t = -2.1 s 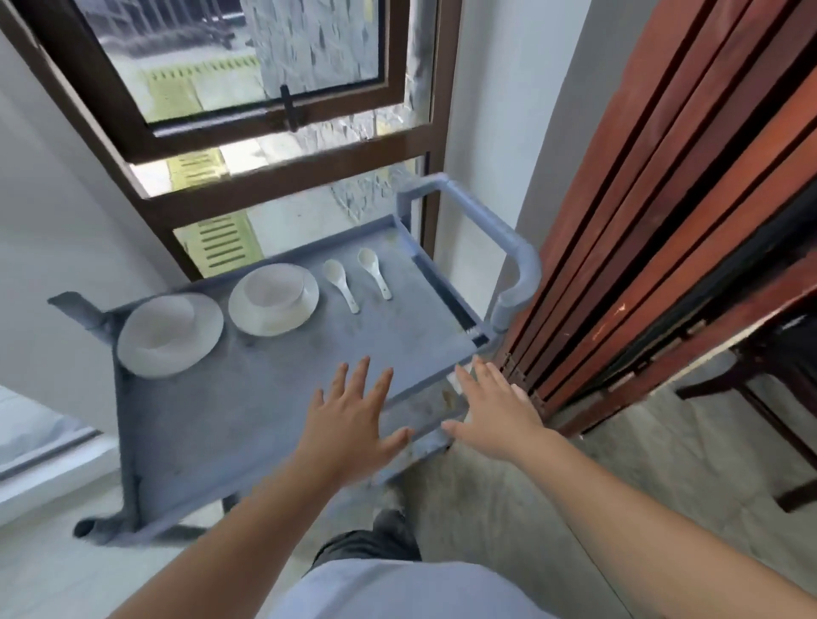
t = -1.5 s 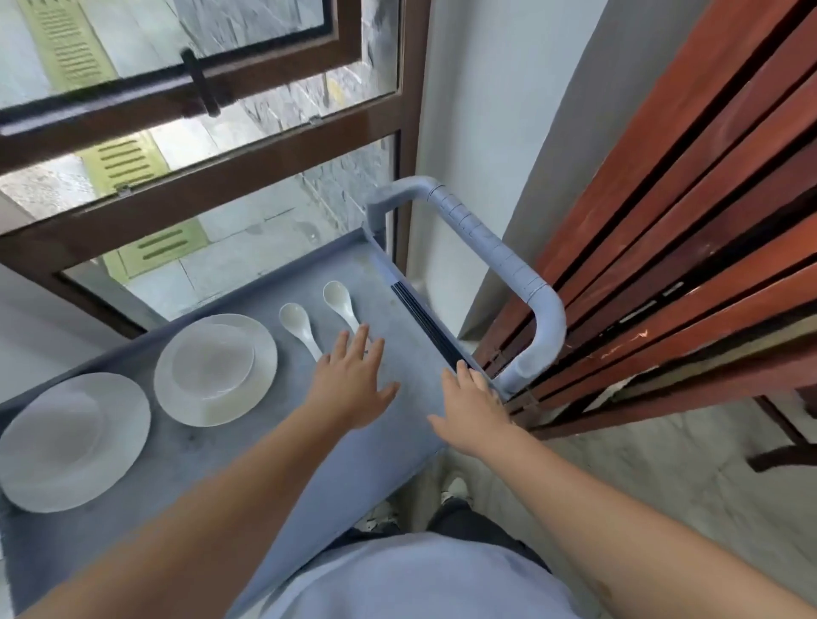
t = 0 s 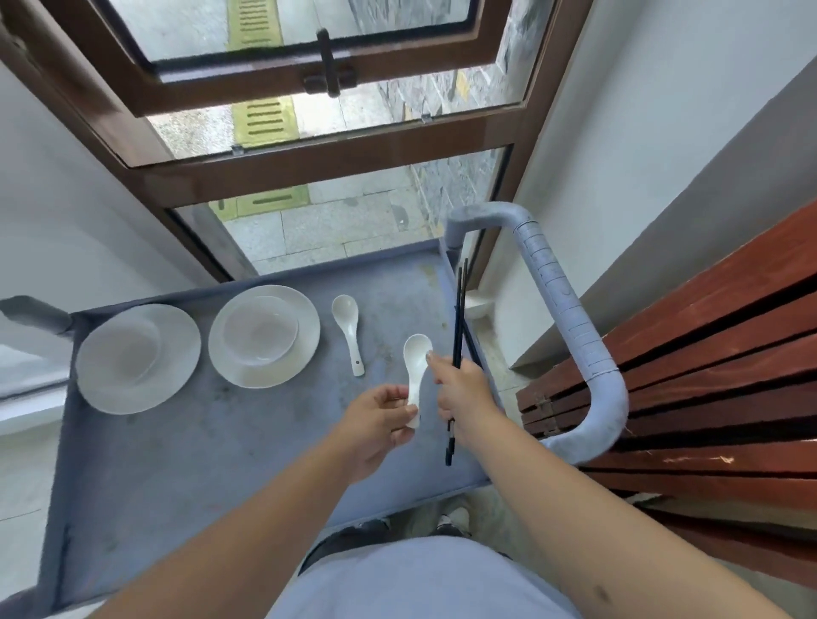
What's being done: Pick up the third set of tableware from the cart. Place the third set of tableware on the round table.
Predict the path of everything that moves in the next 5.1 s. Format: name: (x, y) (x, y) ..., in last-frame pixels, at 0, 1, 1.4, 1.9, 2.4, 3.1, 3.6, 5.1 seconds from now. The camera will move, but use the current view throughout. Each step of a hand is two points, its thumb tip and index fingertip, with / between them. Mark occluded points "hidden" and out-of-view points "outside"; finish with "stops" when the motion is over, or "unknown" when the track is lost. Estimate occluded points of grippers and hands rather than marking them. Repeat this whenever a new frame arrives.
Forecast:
white plate: (264, 345) (264, 341) (259, 362) (339, 418) outside hidden hidden hidden
white bowl: (260, 331) (267, 333) (256, 348) (349, 396) outside hidden hidden hidden
white soup spoon: (416, 368) (310, 312) (320, 337) (437, 407) outside hidden hidden hidden
pair of black chopsticks: (457, 357) (319, 290) (342, 327) (465, 394) outside hidden hidden hidden
left hand: (417, 412)/(418, 399) (247, 348)/(233, 344) (215, 362)/(221, 345) (309, 376)/(335, 377) outside unknown
right hand: (430, 359)/(439, 372) (318, 326)/(322, 322) (314, 348)/(318, 348) (416, 415)/(422, 417) outside unknown

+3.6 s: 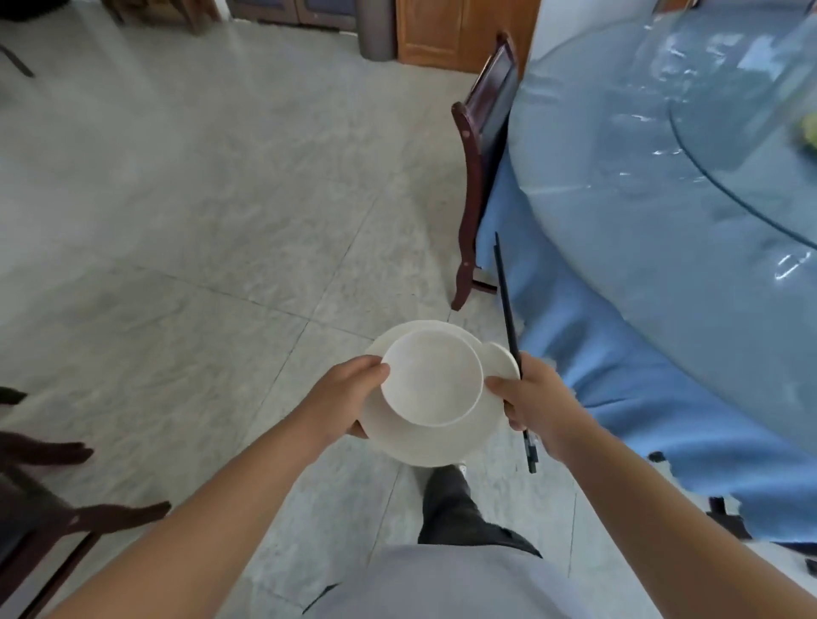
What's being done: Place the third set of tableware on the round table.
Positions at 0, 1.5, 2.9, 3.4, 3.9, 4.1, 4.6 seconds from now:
white plate: (429, 401) (497, 12) outside stops
white bowl: (431, 376) (503, 23) outside stops
white soup spoon: (499, 362) (533, 45) (567, 41) (558, 36) (564, 62) (561, 64) (567, 22)
pair of black chopsticks: (514, 352) (539, 3) outside outside (576, 31) (569, 36) outside
left hand: (388, 365)/(403, 365) (493, 25)/(495, 34) (562, 67)/(572, 70) (560, 82)/(553, 73) (557, 97)/(565, 105) (559, 93)/(564, 101) (532, 85)/(528, 88)
right hand: (491, 383)/(488, 374) (526, 82)/(528, 84) (557, 89)/(555, 86) (549, 91)/(541, 95) (561, 115)/(555, 116) (562, 113)/(553, 123) (569, 88)/(567, 78)

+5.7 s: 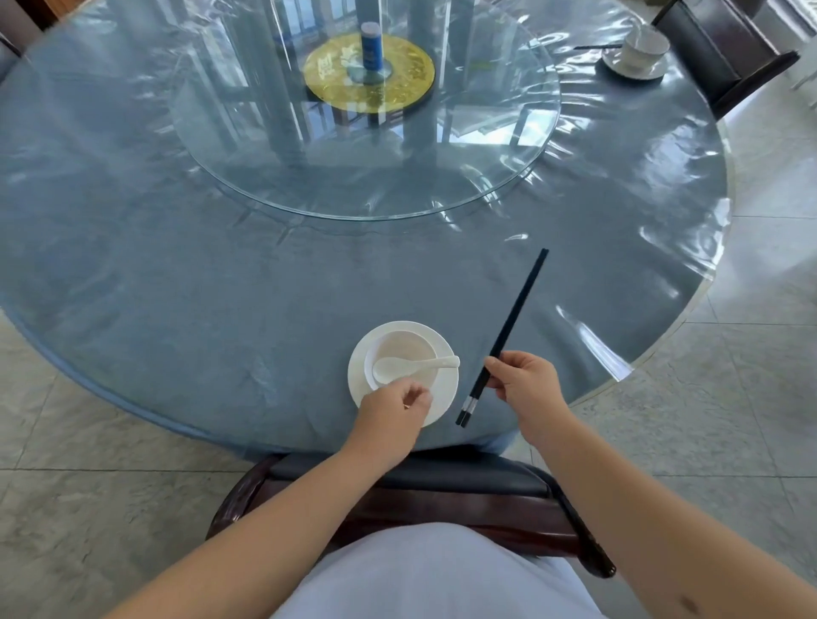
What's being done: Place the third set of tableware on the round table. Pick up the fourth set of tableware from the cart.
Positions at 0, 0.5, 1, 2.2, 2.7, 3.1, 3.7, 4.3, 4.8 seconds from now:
pair of black chopsticks: (503, 337) (440, 375) (434, 359) (434, 359) (434, 359) (434, 359) (434, 359) hidden hidden
left hand: (426, 393)/(429, 405) (364, 394)/(360, 388) (372, 409)/(367, 385) (373, 433)/(361, 386) (373, 430)/(356, 380) (543, 444)/(542, 365) outside outside outside
right hand: (486, 361)/(482, 364) (438, 393)/(443, 404) (443, 380)/(452, 379) (428, 447)/(429, 381) (431, 445)/(444, 374) (550, 462)/(595, 396) outside outside outside

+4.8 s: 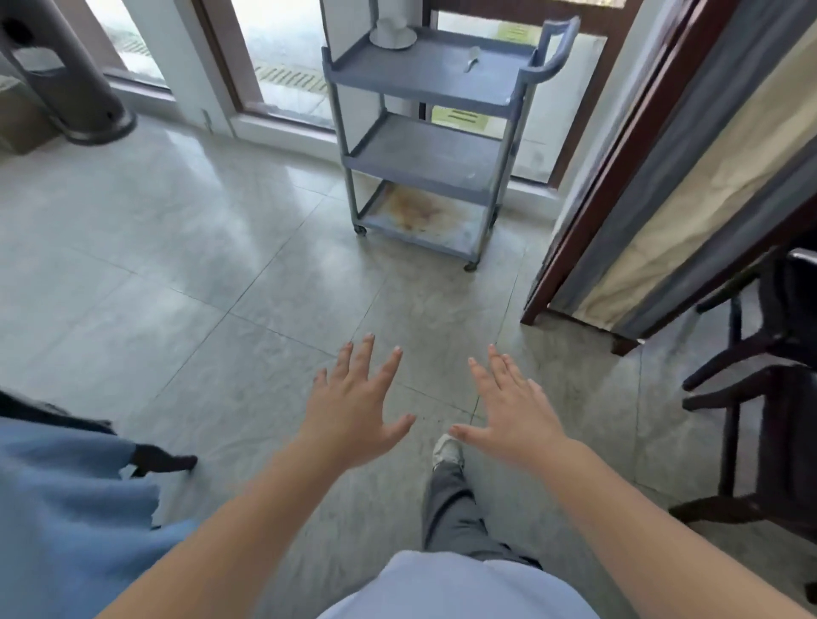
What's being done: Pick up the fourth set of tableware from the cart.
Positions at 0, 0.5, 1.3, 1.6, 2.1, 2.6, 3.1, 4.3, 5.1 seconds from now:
white soup spoon: (472, 57) (472, 57) (472, 57) (472, 57) (472, 57) (482, 60) (483, 67) (474, 37) (420, 29)
pair of black chopsticks: hidden (518, 92) (518, 92) (518, 92) (518, 92) (519, 88) (512, 93) (509, 53) (429, 38)
left hand: (414, 412)/(394, 343) (404, 212)/(388, 176) (418, 75)/(420, 55) (436, 54)/(438, 38) (465, 67)/(471, 61) (469, 68)/(474, 70) (478, 74)/(478, 68) (470, 45)/(473, 46) (374, 24)/(372, 22)
right hand: (447, 421)/(474, 351) (429, 222)/(444, 185) (435, 91)/(454, 77) (455, 75)/(472, 64) (483, 84)/(510, 82) (494, 83)/(514, 87) (496, 92)/(513, 86) (495, 39)/(488, 41) (411, 35)/(416, 38)

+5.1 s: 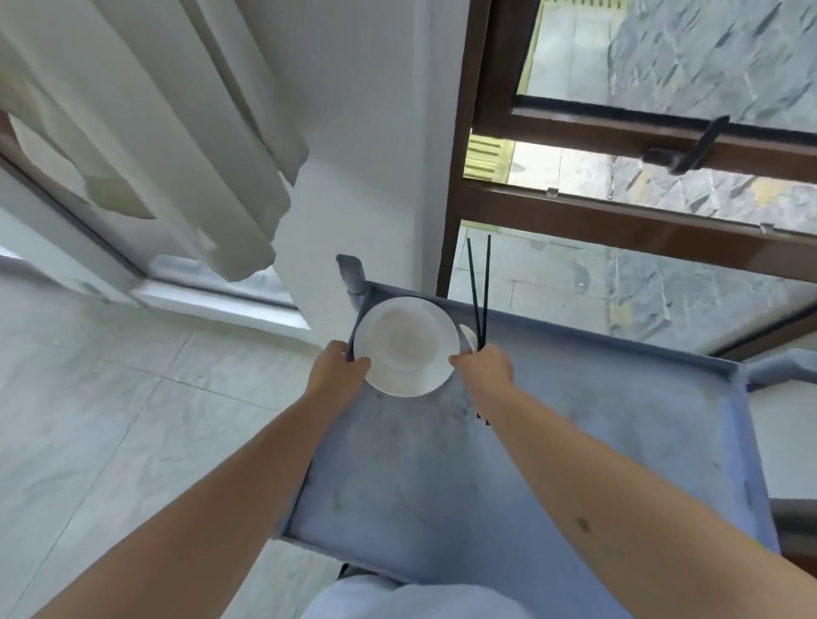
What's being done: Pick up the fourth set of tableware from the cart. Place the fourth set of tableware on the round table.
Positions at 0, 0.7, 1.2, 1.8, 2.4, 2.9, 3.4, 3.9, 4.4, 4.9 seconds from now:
white plate: (407, 351) (420, 376) (440, 409) (585, 563) outside hidden hidden hidden hidden hidden
white bowl: (405, 340) (416, 360) (441, 388) (605, 548) outside hidden hidden hidden hidden hidden
white soup spoon: (468, 338) (467, 362) (514, 392) outside hidden hidden hidden hidden hidden hidden
pair of black chopsticks: (481, 329) (488, 354) (539, 377) (734, 605) outside hidden hidden hidden hidden hidden
left hand: (363, 362)/(359, 366) (385, 367)/(371, 339) (413, 374)/(427, 367) (593, 502)/(596, 513) outside unknown
right hand: (450, 356)/(461, 359) (460, 377)/(459, 367) (498, 414)/(495, 400) outside/(679, 612) outside unknown

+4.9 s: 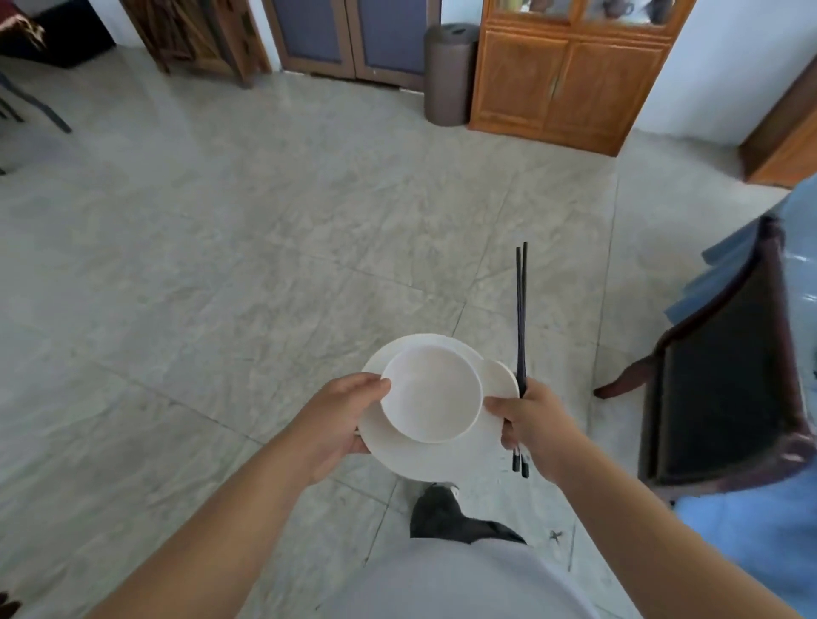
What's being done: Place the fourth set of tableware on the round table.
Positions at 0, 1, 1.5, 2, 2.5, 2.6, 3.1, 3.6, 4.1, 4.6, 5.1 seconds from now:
white plate: (431, 413) (515, 118) (611, 66) (698, 32) outside outside outside outside outside outside outside
white bowl: (431, 393) (520, 109) (618, 58) (707, 26) outside outside outside outside outside outside outside
white soup spoon: (500, 382) (560, 118) (654, 65) (737, 41) outside outside outside outside outside outside outside
pair of black chopsticks: (521, 360) (578, 109) (672, 57) (755, 36) outside outside outside outside outside outside outside
left hand: (386, 381)/(399, 384) (505, 75)/(510, 87) (608, 27)/(610, 38) outside outside outside outside outside outside outside outside
right hand: (488, 407)/(483, 390) (547, 129)/(547, 125) (641, 74)/(642, 72) (721, 44)/(722, 46) outside outside outside outside outside outside outside

